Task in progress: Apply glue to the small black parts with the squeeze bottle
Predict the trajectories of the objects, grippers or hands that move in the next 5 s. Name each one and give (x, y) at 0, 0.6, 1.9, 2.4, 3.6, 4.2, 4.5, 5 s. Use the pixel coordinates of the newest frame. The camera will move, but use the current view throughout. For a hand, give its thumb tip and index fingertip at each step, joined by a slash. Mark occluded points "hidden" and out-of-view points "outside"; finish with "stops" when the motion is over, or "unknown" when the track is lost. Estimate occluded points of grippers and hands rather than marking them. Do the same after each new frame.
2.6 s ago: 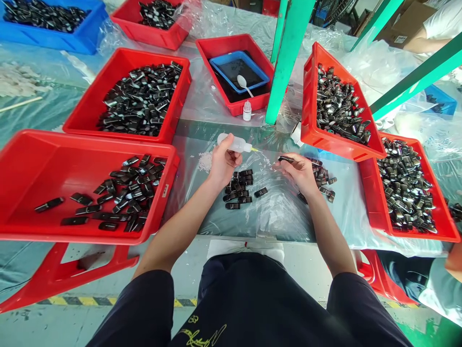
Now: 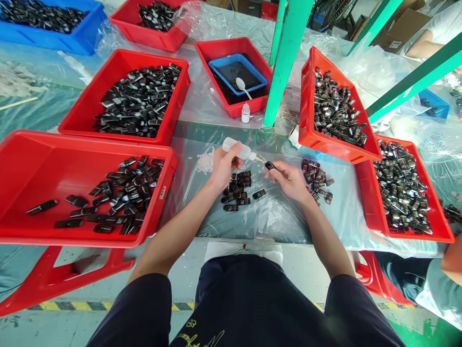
right hand: (269, 169)/(264, 171) (268, 172)/(264, 175) (270, 170)/(263, 163) (268, 171)/(265, 161) (266, 170)/(263, 166) stops

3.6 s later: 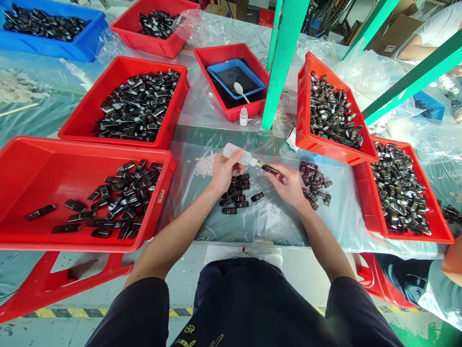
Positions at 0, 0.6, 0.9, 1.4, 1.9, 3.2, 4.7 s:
translucent squeeze glue bottle: (239, 154) (238, 154) (239, 156) (231, 149) stops
small black plastic part: (271, 170) (269, 171) (269, 171) (270, 169) (247, 191) hidden hidden
small black plastic part: hidden hidden hidden hidden hidden (303, 167) (282, 161)
left hand: (245, 148)/(243, 158) (244, 148)/(241, 159) (244, 149)/(241, 159) (235, 140)/(236, 154) (232, 137)/(233, 154) stops
right hand: (263, 173)/(261, 169) (262, 174)/(260, 169) (263, 174)/(260, 169) (262, 175)/(260, 169) (244, 194)/(240, 189) (297, 168)/(302, 164) (277, 163)/(284, 161)

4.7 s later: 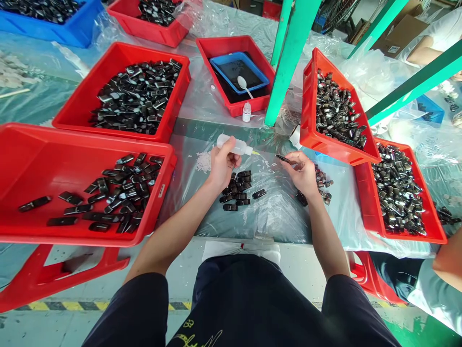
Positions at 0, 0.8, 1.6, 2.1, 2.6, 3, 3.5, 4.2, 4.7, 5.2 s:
translucent squeeze glue bottle: (235, 146) (236, 146) (236, 147) (236, 146) (236, 146) (239, 148) (243, 151) stops
small black plastic part: (285, 159) (291, 158) (293, 163) (289, 167) (281, 160) (274, 166) stops
left hand: (235, 132)/(235, 150) (237, 134)/(237, 150) (236, 134)/(238, 150) (237, 135)/(238, 151) (239, 136)/(237, 151) (242, 138)/(241, 153) (249, 143)/(246, 156) (252, 146)/(247, 157) stops
right hand: (280, 160)/(286, 159) (287, 163)/(288, 161) (288, 155)/(287, 159) (280, 160)/(287, 173) (276, 163)/(276, 159) (272, 169)/(268, 167) (270, 170)/(266, 168) (272, 171)/(266, 171) (272, 171)/(266, 172) (276, 166)/(266, 169)

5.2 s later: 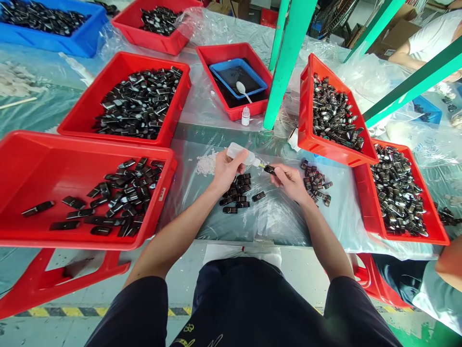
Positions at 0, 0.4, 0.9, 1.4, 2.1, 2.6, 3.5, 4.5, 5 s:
translucent squeeze glue bottle: (243, 155) (242, 154) (241, 154) (241, 154) (241, 154) (226, 144) (218, 141) stops
small black plastic part: hidden hidden hidden hidden hidden hidden (306, 165) (281, 170) (277, 181)
left hand: (251, 148)/(246, 159) (248, 147)/(247, 158) (248, 148)/(246, 159) (249, 148)/(245, 160) (246, 147)/(245, 160) (225, 130)/(230, 149) (210, 121)/(224, 147) stops
right hand: (274, 168)/(265, 172) (272, 169)/(268, 162) (270, 171)/(269, 163) (270, 171)/(269, 164) (270, 171)/(269, 165) (261, 176)/(261, 170) (305, 166)/(309, 167) (271, 167)/(276, 173) (264, 176)/(273, 186)

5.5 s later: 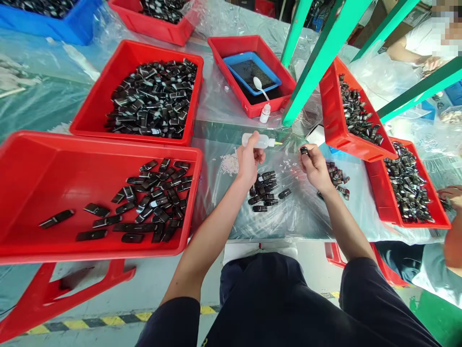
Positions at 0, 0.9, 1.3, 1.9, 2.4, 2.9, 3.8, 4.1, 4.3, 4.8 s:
translucent squeeze glue bottle: (258, 141) (268, 146) (269, 147) (273, 149) stops
small black plastic part: (305, 151) (298, 161) stops
left hand: (258, 123)/(260, 144) (275, 136)/(269, 152) (277, 137)/(271, 153) (282, 141)/(273, 153) stops
right hand: (302, 152)/(295, 152) (300, 162)/(290, 161) (300, 163)/(289, 163) (302, 165)/(288, 164) (304, 165)/(288, 164) (306, 164)/(287, 163) (303, 163)/(292, 156) stops

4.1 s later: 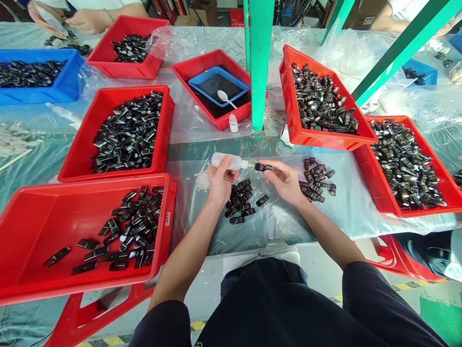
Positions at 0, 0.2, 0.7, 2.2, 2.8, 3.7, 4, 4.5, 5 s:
translucent squeeze glue bottle: (228, 161) (228, 161) (228, 162) (217, 156) (215, 157) (220, 158) (220, 158) (222, 158) (226, 159)
small black plastic part: hidden hidden hidden hidden (313, 166) (270, 161) (271, 163) (278, 162) (263, 168)
left hand: (229, 153)/(235, 163) (230, 154)/(235, 162) (231, 154)/(234, 163) (214, 144)/(217, 158) (209, 143)/(214, 158) (213, 143)/(220, 159) (214, 143)/(220, 159) (217, 144)/(223, 159) (224, 146)/(225, 161)
right hand: (264, 171)/(257, 163) (263, 171)/(256, 163) (263, 171)/(257, 164) (281, 165)/(280, 164) (311, 170)/(307, 167) (266, 166)/(266, 159) (269, 166)/(264, 165) (269, 160)/(271, 166) (261, 170)/(256, 166)

